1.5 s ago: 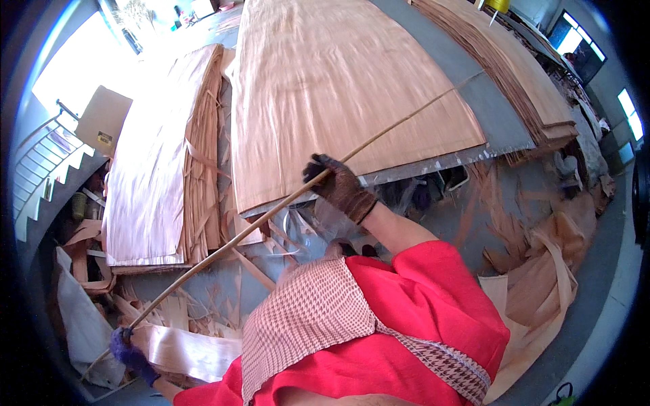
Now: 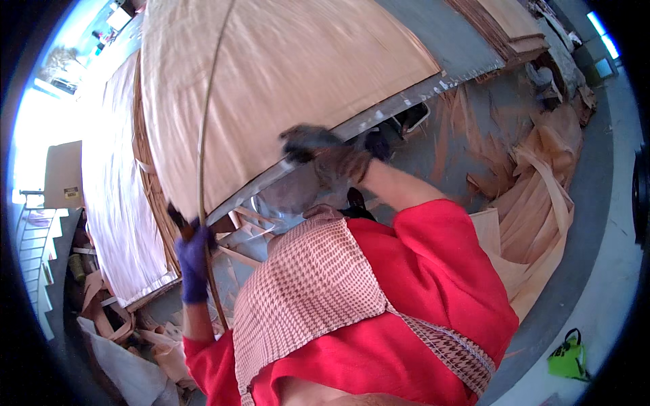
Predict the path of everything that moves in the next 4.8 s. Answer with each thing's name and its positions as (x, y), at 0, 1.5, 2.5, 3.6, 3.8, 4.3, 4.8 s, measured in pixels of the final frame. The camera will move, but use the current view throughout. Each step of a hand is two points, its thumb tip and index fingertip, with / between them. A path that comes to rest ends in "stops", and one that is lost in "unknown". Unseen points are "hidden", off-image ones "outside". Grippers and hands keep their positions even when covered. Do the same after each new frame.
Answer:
long thin bamboo stick: (203, 127) (232, 106) (295, 186) (285, 204) (277, 213) (246, 189) (284, 165)
utility knife: (179, 219) (272, 231) (314, 242) (239, 170) (222, 163) (254, 246) (262, 174)
large wood veneer sheet: (274, 71) (270, 56) (200, 71) (190, 87) (171, 101) (166, 98) (162, 116)
left hand: (201, 227)/(203, 222) (286, 218)/(291, 225) (326, 241)/(323, 237) (259, 164)/(265, 162) (246, 160)/(249, 157) (268, 246)/(275, 247) (289, 185)/(295, 181)
right hand: (289, 143)/(281, 142) (400, 24)/(389, 21) (164, 170)/(154, 157) (260, 96)/(256, 103) (242, 117)/(239, 122) (210, 117)/(204, 126) (221, 95)/(217, 104)

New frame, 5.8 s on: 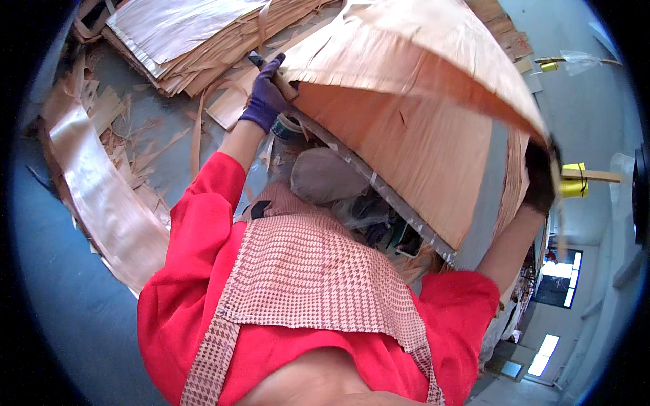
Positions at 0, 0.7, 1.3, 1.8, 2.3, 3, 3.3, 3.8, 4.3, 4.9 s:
long thin bamboo stick: (561, 242) hidden hidden hidden hidden hidden hidden hidden hidden (472, 288)
utility knife: (266, 69) (339, 71) (391, 213) (399, 222) (391, 237) (424, 253) (443, 258) (455, 260) (458, 264) (467, 236)
large wood veneer sheet: (416, 51) (409, 71) (463, 159) (466, 170) (475, 199) (486, 218) (491, 227) (496, 228) (492, 222) (489, 218)
left hand: (277, 63)/(280, 55) (343, 82)/(346, 58) (402, 215)/(407, 191) (403, 230)/(402, 213) (397, 244)/(395, 234) (427, 258)/(425, 253) (445, 262)/(442, 258) (455, 265)/(453, 262) (458, 272)/(457, 267) (465, 236)/(467, 231)
right hand: (524, 137)/(527, 131) (485, 190)/(481, 188) (472, 257)/(468, 249) (477, 261)/(474, 257) (477, 277)/(476, 273) (488, 285)/(486, 283) (491, 284)/(489, 281) (493, 281)/(492, 278) (486, 274)/(485, 271) (472, 293)/(469, 293)

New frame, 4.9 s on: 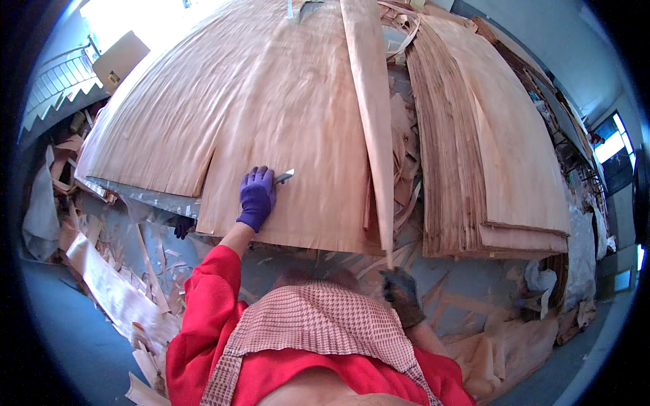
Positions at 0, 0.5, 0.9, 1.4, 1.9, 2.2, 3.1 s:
long thin bamboo stick: (390, 259) (431, 260) (421, 260) (408, 261) (396, 262) (433, 190) (316, 163)
utility knife: (282, 177) (275, 178) (263, 181) (253, 181) (259, 183) (273, 180) (288, 235)
large wood veneer sheet: (300, 127) (331, 130) (334, 132) (326, 137) (322, 143) (320, 141) (270, 116)
left hand: (272, 180)/(270, 171) (266, 185)/(267, 175) (259, 187)/(261, 175) (252, 187)/(252, 176) (255, 188)/(257, 176) (265, 186)/(266, 175) (292, 245)/(280, 237)
right hand: (391, 270)/(388, 271) (424, 267)/(425, 271) (402, 267)/(402, 269) (384, 280)/(384, 281) (390, 294)/(390, 298) (423, 302)/(425, 306) (298, 141)/(299, 141)

